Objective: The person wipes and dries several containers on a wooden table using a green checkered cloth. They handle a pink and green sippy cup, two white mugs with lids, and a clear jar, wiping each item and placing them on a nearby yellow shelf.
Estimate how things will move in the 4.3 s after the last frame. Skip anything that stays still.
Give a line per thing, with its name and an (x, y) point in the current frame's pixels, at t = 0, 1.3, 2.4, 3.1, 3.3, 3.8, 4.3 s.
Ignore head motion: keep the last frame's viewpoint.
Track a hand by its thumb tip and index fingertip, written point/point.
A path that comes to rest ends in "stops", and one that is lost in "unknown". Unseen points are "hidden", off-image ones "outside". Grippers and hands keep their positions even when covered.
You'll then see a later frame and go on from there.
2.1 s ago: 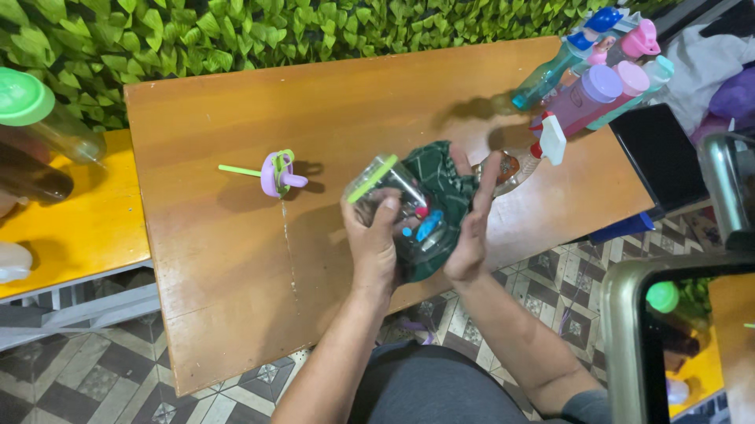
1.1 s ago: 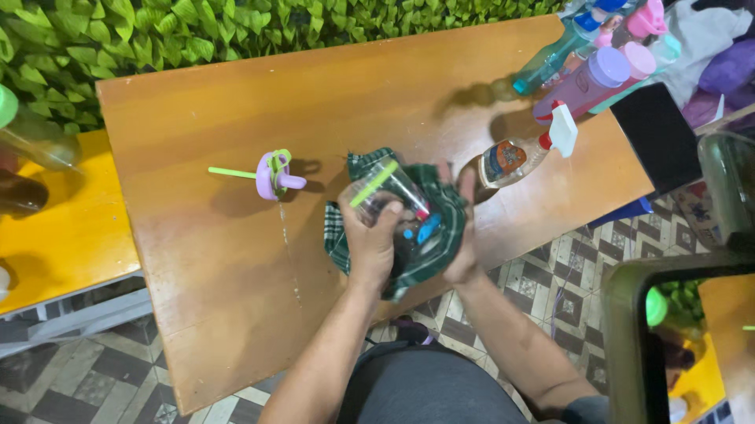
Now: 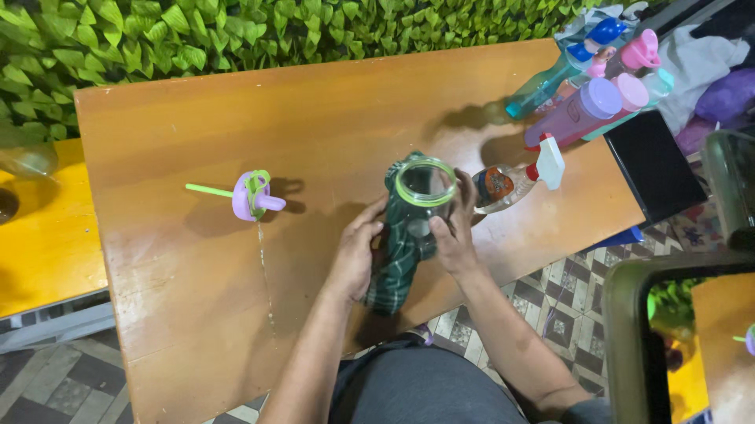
clear cup with green rim: (425, 206) (428, 215) (411, 222) (422, 226) (414, 221) (414, 207) (431, 190)
green checkered cloth: (398, 241) (399, 253) (387, 241) (379, 244) (378, 249) (374, 238) (381, 246)
left hand: (387, 220)/(393, 196) (391, 210)/(425, 218) (375, 220)/(391, 208) (382, 222)/(401, 201) (376, 223)/(400, 206) (383, 210)/(404, 213) (411, 235)/(393, 200)
right hand: (432, 217)/(445, 172) (435, 237)/(455, 184) (413, 248)/(437, 192) (433, 257)/(432, 194) (424, 248)/(451, 190) (404, 249)/(440, 182) (422, 238)/(456, 179)

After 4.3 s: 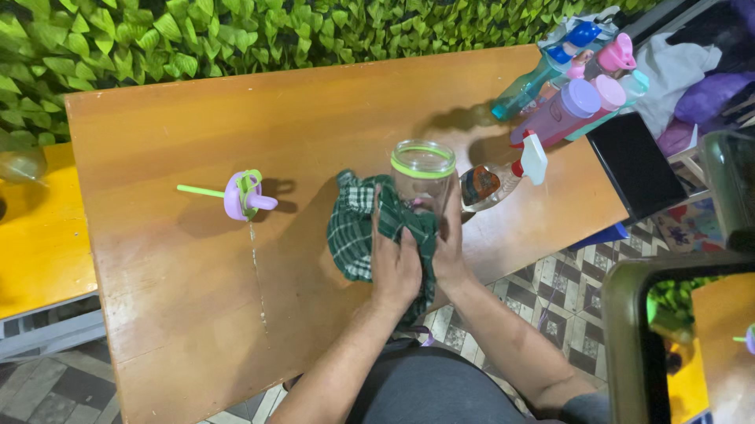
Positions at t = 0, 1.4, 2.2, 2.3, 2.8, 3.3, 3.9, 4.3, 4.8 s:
clear cup with green rim: (422, 183) (433, 261) (407, 244) (403, 245) (410, 239) (391, 274) (404, 252) (434, 241) (440, 215)
green checkered cloth: (375, 236) (370, 240) (350, 240) (346, 250) (350, 234) (322, 245) (343, 240) (376, 236) (389, 224)
left hand: (405, 223)/(386, 191) (409, 275)/(415, 229) (375, 226)/(365, 205) (373, 224)/(353, 207) (378, 230)/(373, 201) (344, 242)/(346, 242) (364, 221)/(371, 225) (413, 209)/(408, 220) (374, 207)/(397, 203)
right hand: (414, 228)/(446, 172) (437, 266)/(404, 210) (396, 271)/(417, 190) (398, 266)/(403, 206) (399, 269)/(405, 198) (402, 263)/(374, 239) (418, 264)/(389, 231) (430, 283)/(426, 207) (448, 244)/(437, 178)

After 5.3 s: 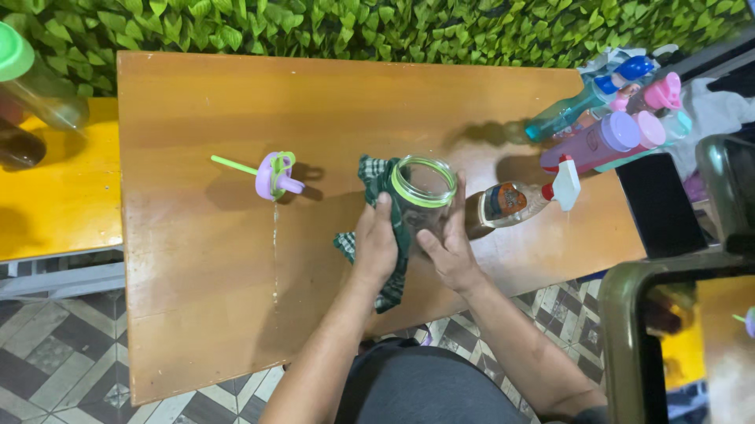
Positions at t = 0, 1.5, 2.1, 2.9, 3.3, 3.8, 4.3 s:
clear cup with green rim: (422, 203) (397, 224) (341, 257) (371, 281) (357, 294) (278, 335) (261, 352)
purple lid with green straw: (276, 177) (271, 170) (276, 240) (324, 280) (284, 310) (179, 363) (135, 385)
green checkered cloth: (380, 230) (363, 244) stops
left hand: (383, 194)/(396, 178) (284, 178)/(252, 152) (267, 232)/(261, 222) (339, 292)/(302, 252) (284, 320)/(256, 279) (185, 369)/(165, 324) (169, 408)/(106, 338)
right hand: (425, 239)/(459, 181) (401, 251)/(415, 195) (344, 290)/(341, 227) (375, 323)/(367, 246) (389, 313)/(383, 249) (289, 390)/(294, 297) (269, 403)/(282, 318)

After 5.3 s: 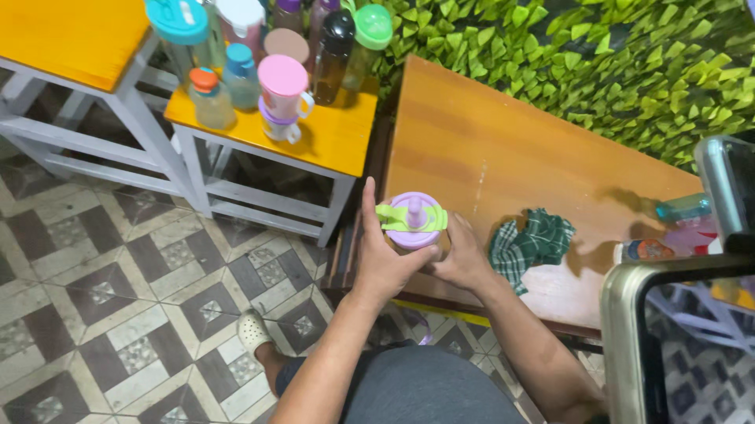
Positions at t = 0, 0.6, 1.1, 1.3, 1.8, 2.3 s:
clear cup with green rim: (415, 239) (356, 165) (353, 145) (350, 138) (343, 125) (343, 125)
purple lid with green straw: (413, 219) (373, 144) (365, 126) (360, 121) (352, 107) (352, 107)
left hand: (434, 252)/(365, 182) (285, 180)/(273, 154) (297, 162)/(290, 147) (305, 155)/(299, 141) (340, 171)/(336, 157) (393, 212)/(395, 201)
right hand: (419, 260)/(431, 214) (343, 179)/(370, 153) (341, 151)/(360, 131) (339, 146)/(358, 127) (351, 162)/(385, 128) (424, 217)/(461, 201)

